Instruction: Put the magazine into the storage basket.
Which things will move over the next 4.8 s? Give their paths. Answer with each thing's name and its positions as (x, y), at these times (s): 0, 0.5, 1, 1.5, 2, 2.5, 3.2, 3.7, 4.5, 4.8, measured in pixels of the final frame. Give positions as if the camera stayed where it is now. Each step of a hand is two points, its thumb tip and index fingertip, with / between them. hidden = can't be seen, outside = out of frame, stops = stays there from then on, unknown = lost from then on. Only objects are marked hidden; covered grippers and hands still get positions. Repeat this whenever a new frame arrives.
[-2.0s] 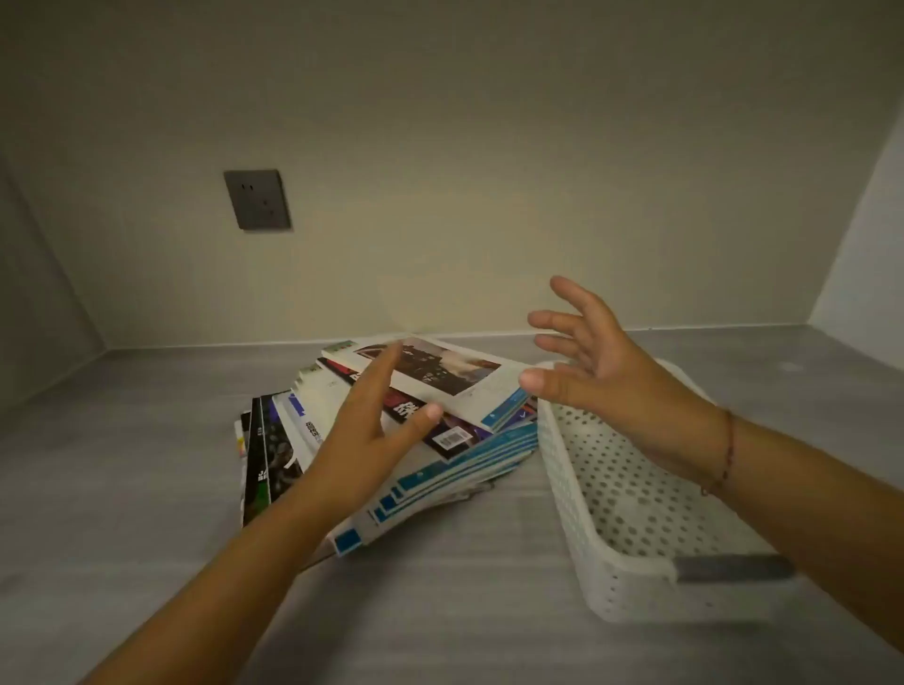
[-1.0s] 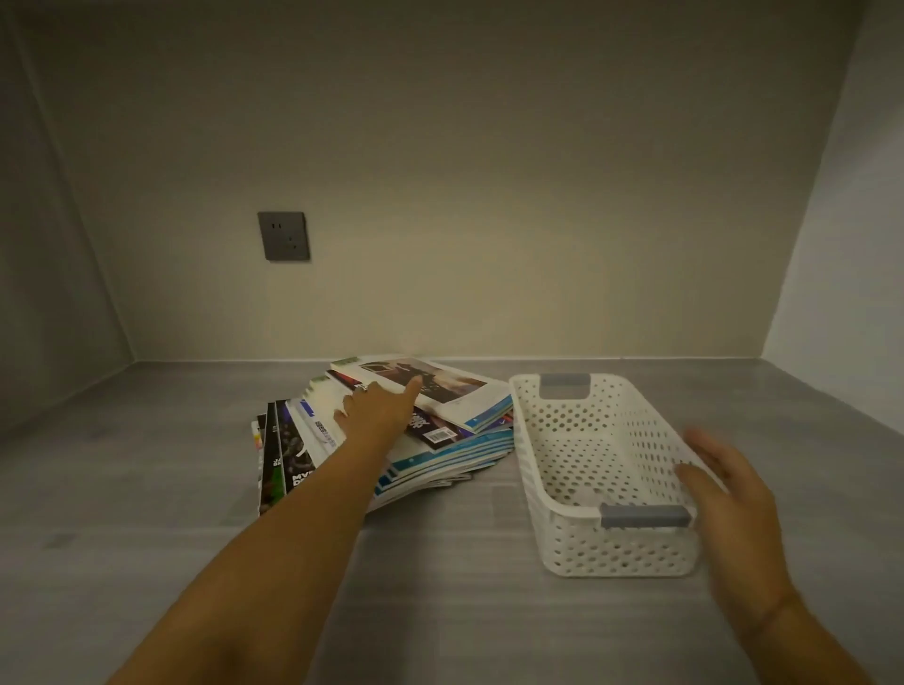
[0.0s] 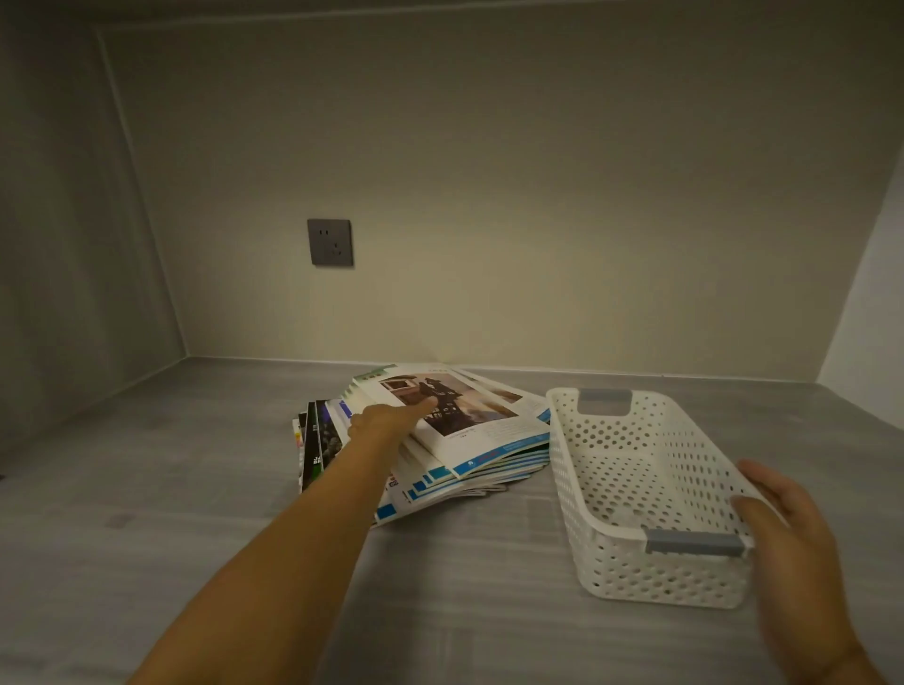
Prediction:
white magazine with green mountain cover: (452, 411) (446, 416) (440, 366) (587, 327) (698, 347) (762, 379) (750, 397) (747, 403) (751, 402) (755, 404)
white magazine with green mountain cover: (508, 395) (508, 395) (508, 395) (508, 395) (508, 395) (508, 395) (508, 395) (478, 393) (429, 433) (429, 435)
left hand: (434, 398)/(378, 417) (416, 402)/(400, 399) (426, 372)/(424, 359) (581, 353)/(580, 332) (713, 390)/(673, 337) (701, 372)/(761, 410) (471, 386)/(461, 384) (496, 430)/(477, 406) (411, 427)/(347, 441) (404, 434)/(344, 443)
right hand: (734, 493)/(737, 458) (734, 493)/(735, 461) (733, 492)/(738, 460) (734, 474)/(728, 455) (756, 489)/(748, 427) (710, 471)/(735, 399) (746, 453)/(731, 428) (753, 455)/(747, 431) (750, 454)/(740, 430) (746, 454)/(734, 436)

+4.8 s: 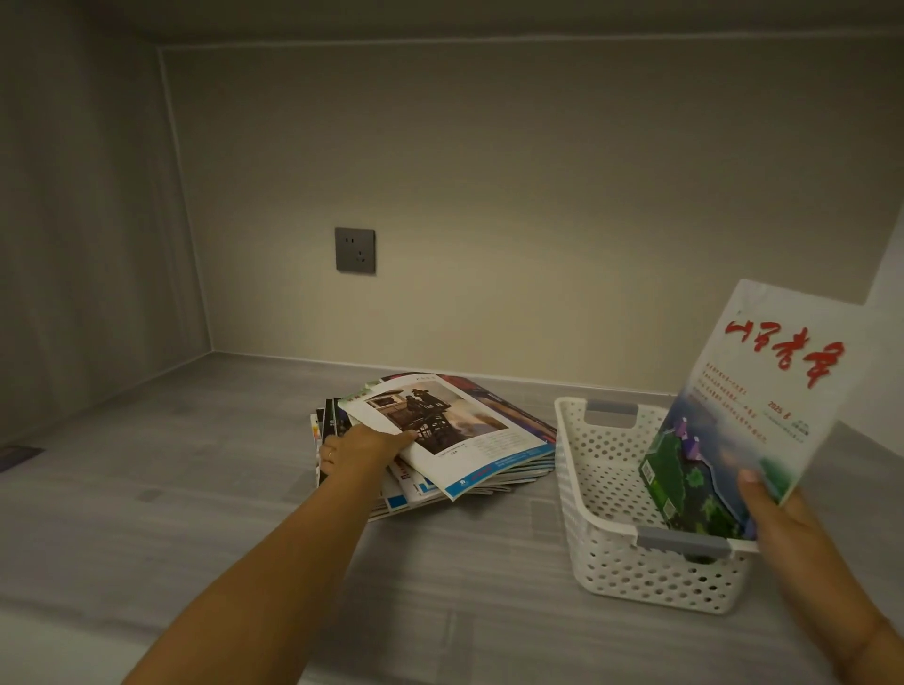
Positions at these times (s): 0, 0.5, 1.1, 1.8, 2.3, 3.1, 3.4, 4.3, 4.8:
white magazine with green mountain cover: (751, 417) (754, 420) (747, 417) (749, 416) (769, 386) hidden hidden hidden hidden
white magazine with green mountain cover: (445, 427) (431, 442) (442, 433) (707, 317) (756, 383) (782, 414) (760, 417) (733, 418) (732, 420)
NBA magazine with Clippers player cover: (508, 410) (508, 410) (508, 410) (508, 410) (508, 410) (508, 410) (508, 410) (443, 423) (433, 444)
left hand: (416, 432)/(359, 438) (389, 448)/(358, 450) (409, 423)/(399, 427) (585, 341)/(587, 356) (757, 431)/(732, 403) (554, 373)/(546, 380) (421, 411)/(364, 420) (410, 443)/(391, 442) (408, 418)/(393, 429)
right hand: (741, 462)/(732, 446) (744, 463)/(731, 479) (734, 464)/(728, 446) (727, 463)/(720, 438) (752, 454)/(727, 412) (726, 470)/(729, 443) (735, 470)/(737, 446) (732, 465)/(739, 448) (727, 460)/(730, 460)

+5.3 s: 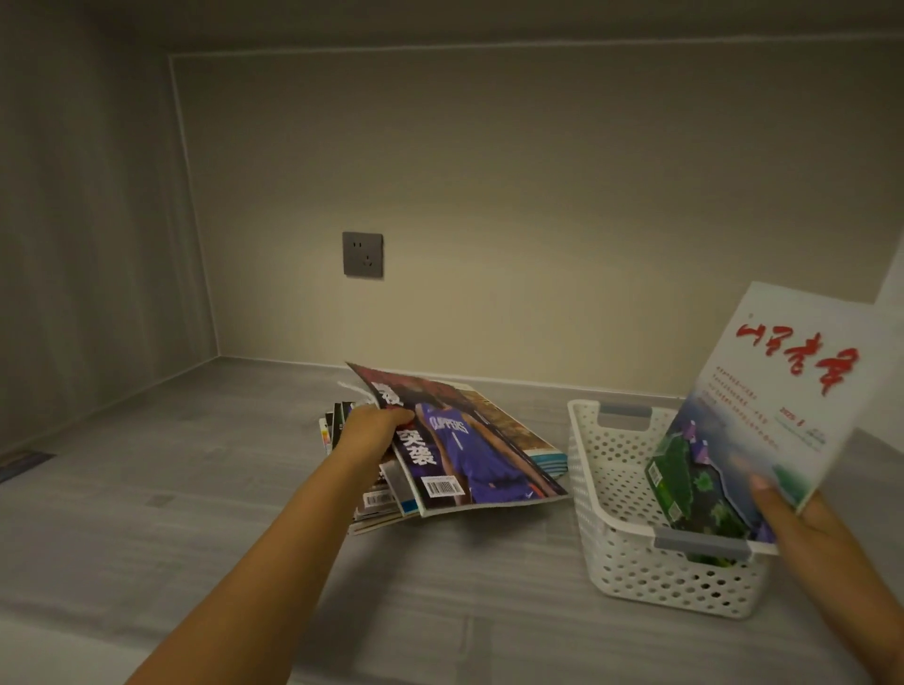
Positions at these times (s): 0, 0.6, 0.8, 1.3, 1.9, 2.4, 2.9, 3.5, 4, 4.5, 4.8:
white magazine with green mountain cover: (763, 421) (764, 418) (775, 409) (801, 400) hidden hidden hidden hidden hidden hidden hidden
NBA magazine with Clippers player cover: (459, 445) (624, 317) (680, 378) (758, 388) (797, 408) (788, 415) (783, 410) (763, 412) (789, 420) (780, 422) (780, 420)
white magazine with pink cover: (516, 431) (516, 431) (516, 431) (516, 431) (516, 431) (516, 431) (516, 431) (516, 431) (516, 431) (516, 431) (487, 433)
left hand: (409, 413)/(405, 416) (605, 329)/(606, 336) (642, 354)/(636, 358) (713, 409)/(725, 391) (779, 510)/(788, 460) (670, 409)/(660, 401) (670, 393)/(685, 396) (669, 387)/(693, 390) (687, 393)/(682, 393) (464, 427)/(396, 412) (447, 437)/(383, 432)
right hand: (749, 471)/(749, 448) (742, 471)/(736, 447) (743, 469)/(734, 446) (783, 461)/(736, 434) (785, 459)/(730, 426) (752, 472)/(750, 430) (743, 492)/(746, 438) (759, 478)/(747, 442) (759, 475)/(760, 450) (767, 480)/(752, 451) (768, 480)/(755, 452)

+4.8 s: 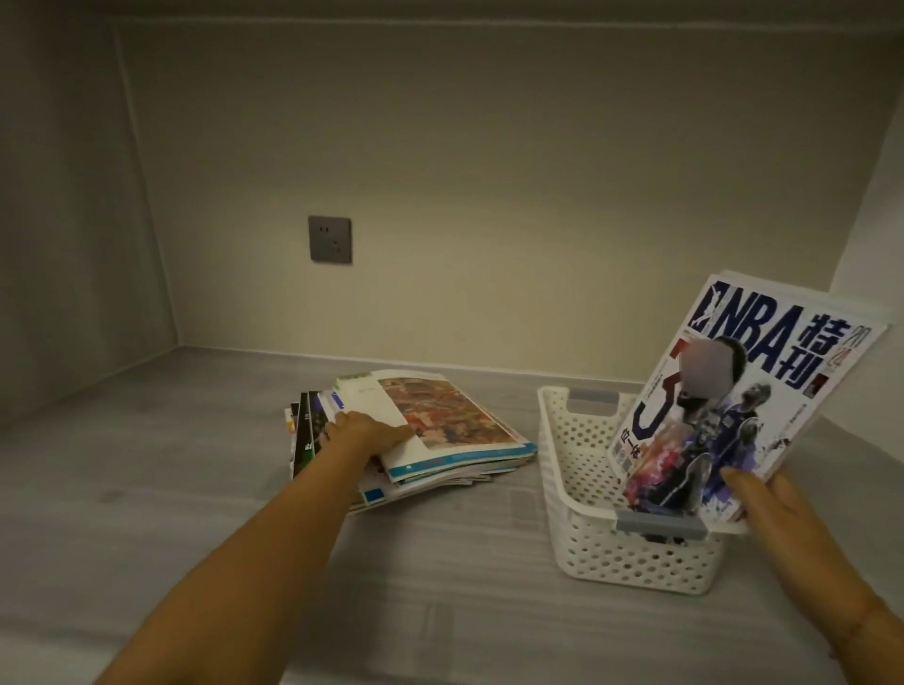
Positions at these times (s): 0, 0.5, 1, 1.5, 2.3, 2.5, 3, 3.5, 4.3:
white magazine with pink cover: (435, 419) (440, 437) (469, 443) (463, 450) (476, 356) (528, 287) (631, 325) (735, 391) (713, 401)
left hand: (416, 426)/(351, 422) (391, 420)/(387, 424) (414, 421)/(414, 427) (409, 437)/(403, 439) (454, 288)/(458, 292) (515, 262)/(522, 274) (668, 369)/(658, 362) (719, 498)/(735, 457) (436, 400)/(398, 386)
right hand: (720, 461)/(709, 434) (718, 460)/(705, 437) (719, 460)/(702, 444) (719, 456)/(712, 431) (716, 456)/(702, 438) (714, 458)/(706, 439) (724, 443)/(714, 403) (722, 449)/(705, 409) (688, 469)/(701, 416)

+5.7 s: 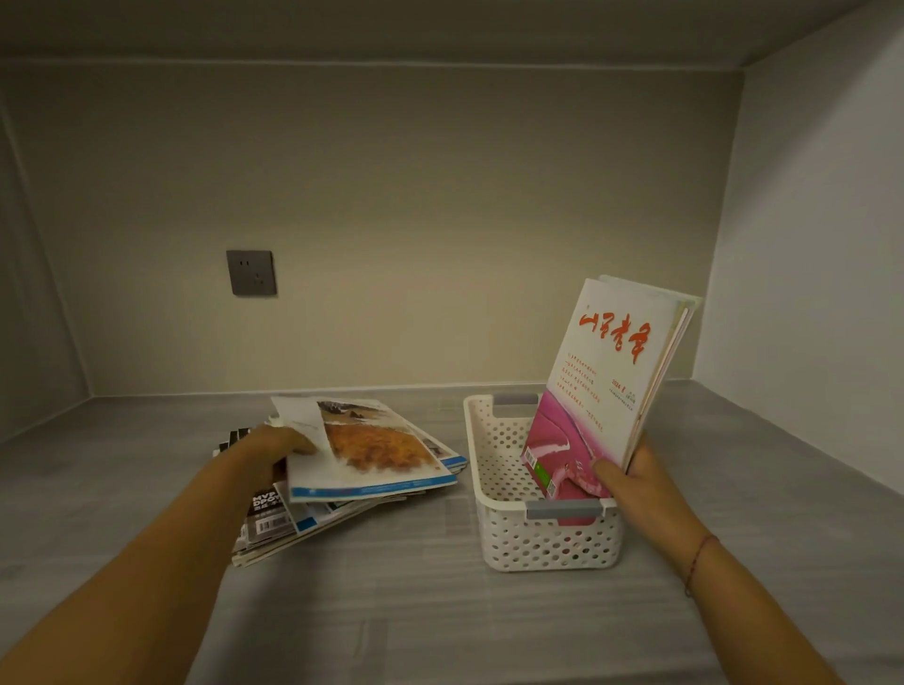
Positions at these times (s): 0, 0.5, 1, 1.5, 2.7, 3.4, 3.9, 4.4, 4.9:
white magazine with pink cover: (602, 395) (601, 393) (605, 389) (652, 361) hidden hidden hidden hidden hidden
white magazine with brown canyon cover: (364, 448) (372, 421) (488, 324) (590, 375) (598, 395) stops
white magazine with purple cover and flag painting: hidden (376, 451) (376, 451) (376, 451) (376, 451) (337, 449) (354, 457) (395, 465) (394, 467)
left hand: (314, 453)/(305, 447) (340, 386)/(334, 393) (491, 331)/(497, 339) (613, 439)/(617, 407) (366, 447)/(302, 446) (287, 469)/(248, 457) (295, 460)/(283, 440) (357, 451)/(336, 459) (356, 448)/(351, 452)
right hand: (588, 458)/(596, 411) (586, 457)/(592, 409) (586, 458)/(591, 407) (601, 428)/(589, 398) (590, 470)/(596, 418) stops

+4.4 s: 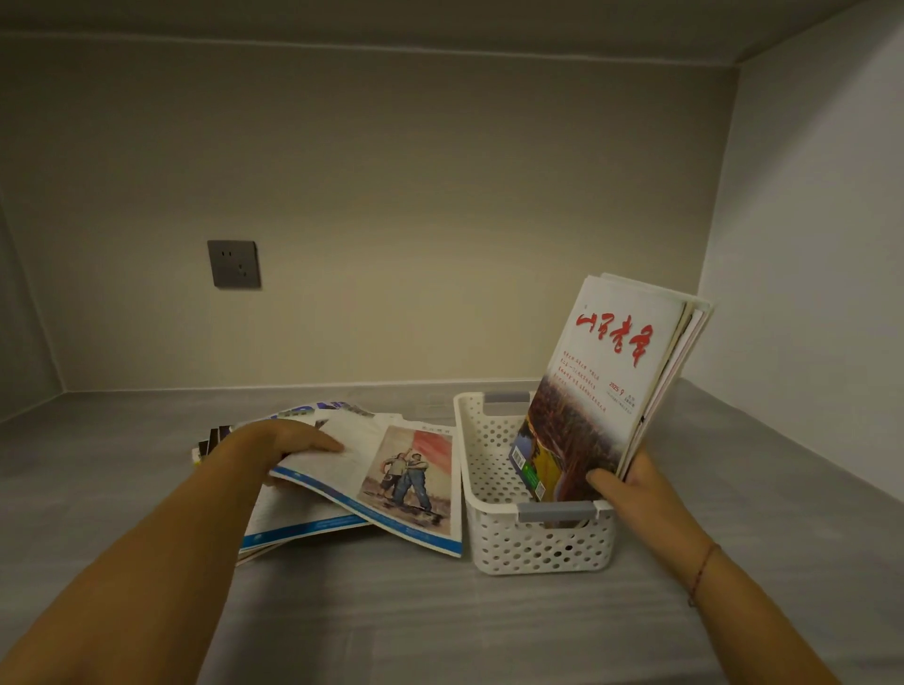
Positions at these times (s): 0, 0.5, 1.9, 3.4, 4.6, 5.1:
white magazine with purple cover and flag painting: (381, 476) (380, 479) (598, 386) (598, 398) (651, 374) hidden
white magazine with orange waterfall back cover: (294, 514) (294, 514) (294, 514) (344, 448) (592, 367) (600, 389)
left hand: (344, 450)/(322, 459) (343, 448)/(337, 452) (594, 485)/(600, 422) (308, 405)/(307, 409) (591, 426)/(576, 381) (579, 500)/(580, 427)
right hand: (583, 467)/(588, 416) (583, 470)/(587, 417) (581, 447)/(592, 392) (582, 464)/(595, 408) (579, 447)/(589, 397) (570, 471)/(587, 399)

